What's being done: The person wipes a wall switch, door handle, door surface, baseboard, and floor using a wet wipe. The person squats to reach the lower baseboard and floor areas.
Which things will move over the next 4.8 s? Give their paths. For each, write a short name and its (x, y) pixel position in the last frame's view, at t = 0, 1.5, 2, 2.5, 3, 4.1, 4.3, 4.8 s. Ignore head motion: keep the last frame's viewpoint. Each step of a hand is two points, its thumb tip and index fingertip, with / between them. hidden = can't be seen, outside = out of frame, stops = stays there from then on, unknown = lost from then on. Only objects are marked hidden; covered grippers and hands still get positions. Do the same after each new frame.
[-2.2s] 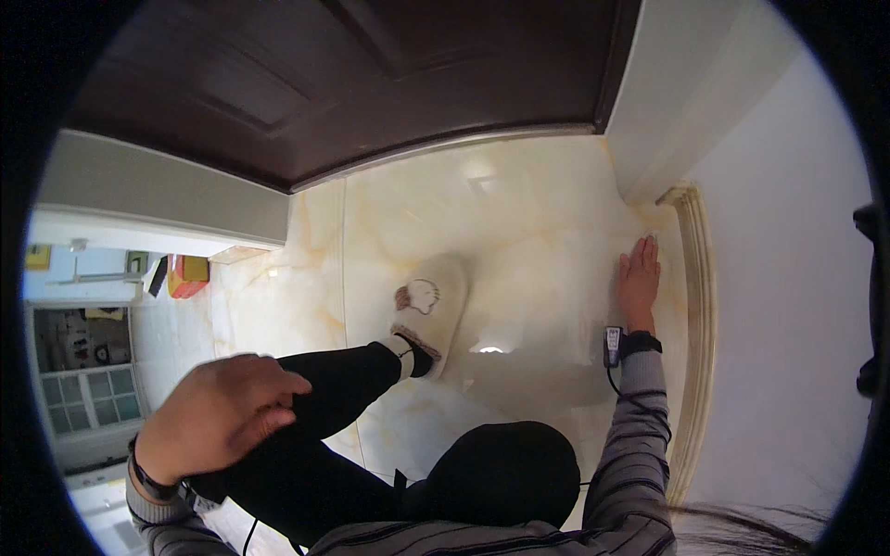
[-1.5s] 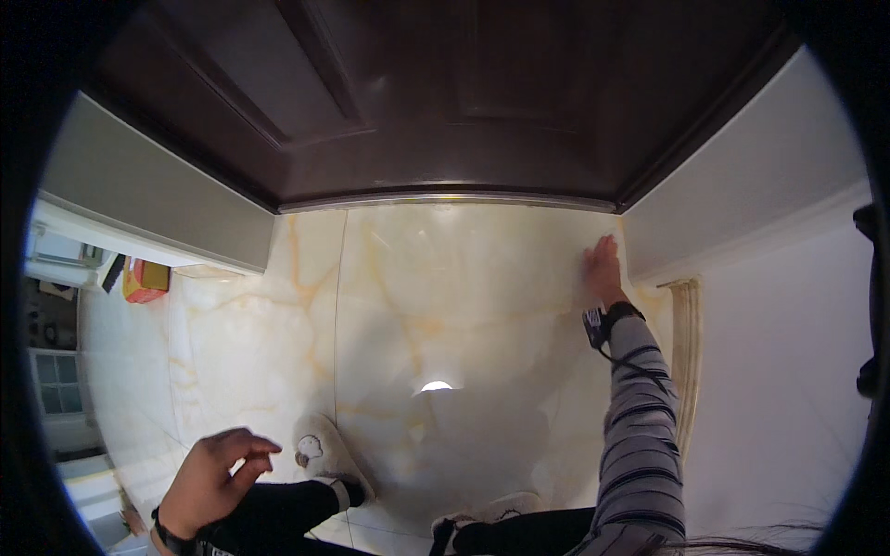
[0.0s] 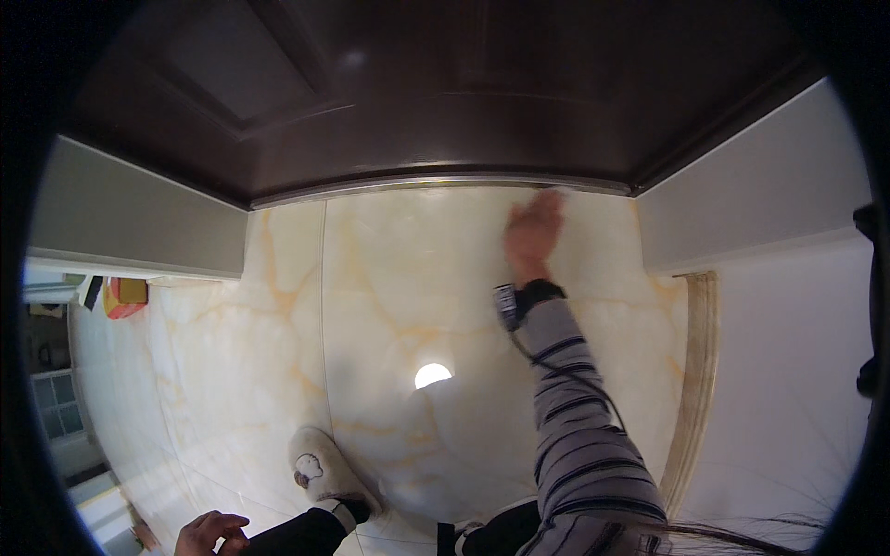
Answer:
white wet wipe: (551, 193) (645, 237) (457, 186) (301, 197) (279, 292) (603, 225) (564, 218) (353, 267)
left hand: (239, 539)/(244, 524) (244, 540)/(243, 525) outside/(228, 544) outside outside outside/(247, 542) outside/(249, 547) outside/(261, 552)
right hand: (516, 206)/(547, 193) (616, 239)/(638, 236) (424, 207)/(453, 187) (295, 227)/(300, 206) (299, 317)/(286, 297) (574, 236)/(594, 226) (532, 230)/(555, 220) (354, 310)/(351, 278)

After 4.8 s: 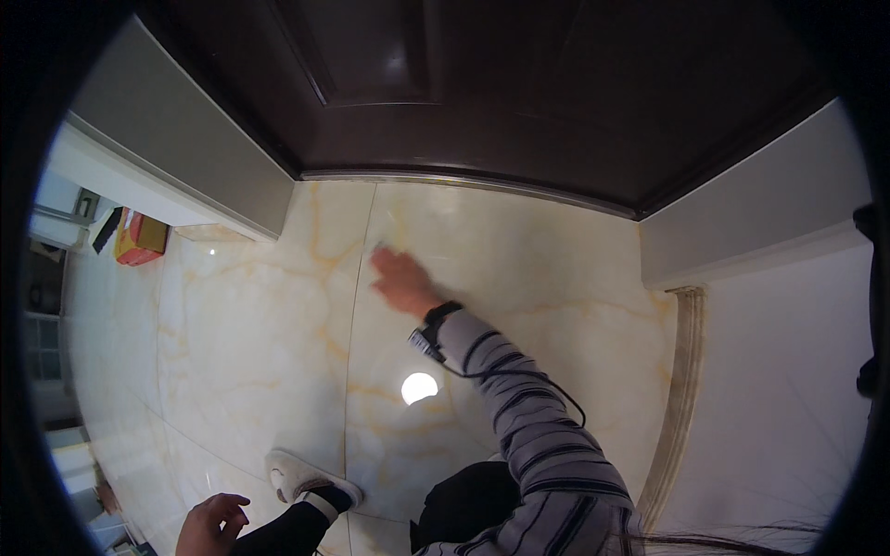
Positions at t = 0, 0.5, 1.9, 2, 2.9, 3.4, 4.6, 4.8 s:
white wet wipe: (380, 249) (606, 258) (354, 436) (351, 367) (286, 292) (208, 190) (195, 191) (153, 119)
left hand: (239, 521)/(244, 507) (237, 524)/(238, 512) (238, 497)/(239, 477) (237, 480)/(239, 462) (205, 454)/(202, 440) stops
right hand: (374, 289)/(375, 259) (582, 268)/(602, 263) (391, 450)/(359, 439) (372, 395)/(355, 372) (288, 303)/(287, 300) (219, 186)/(199, 188) (205, 180)/(184, 185) (170, 119)/(141, 126)

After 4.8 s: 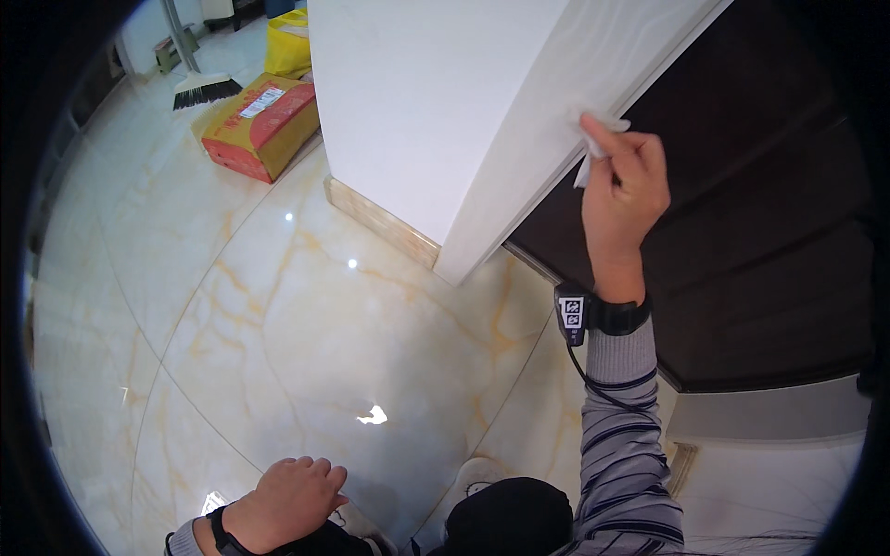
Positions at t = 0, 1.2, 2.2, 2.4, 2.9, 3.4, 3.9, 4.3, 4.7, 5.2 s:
white wet wipe: (594, 139) (489, 211) (594, 40) (489, 216) (577, 44) (548, 100) (540, 116) (545, 100) (542, 89) (537, 126)
right hand: (599, 161)/(584, 126) (498, 217)/(486, 202) (603, 64)/(595, 57) (494, 225)/(496, 210) (592, 87)/(582, 55) (563, 146)/(549, 105) (566, 157)/(544, 108) (569, 164)/(553, 113) (567, 162)/(555, 106) (547, 173)/(544, 116)

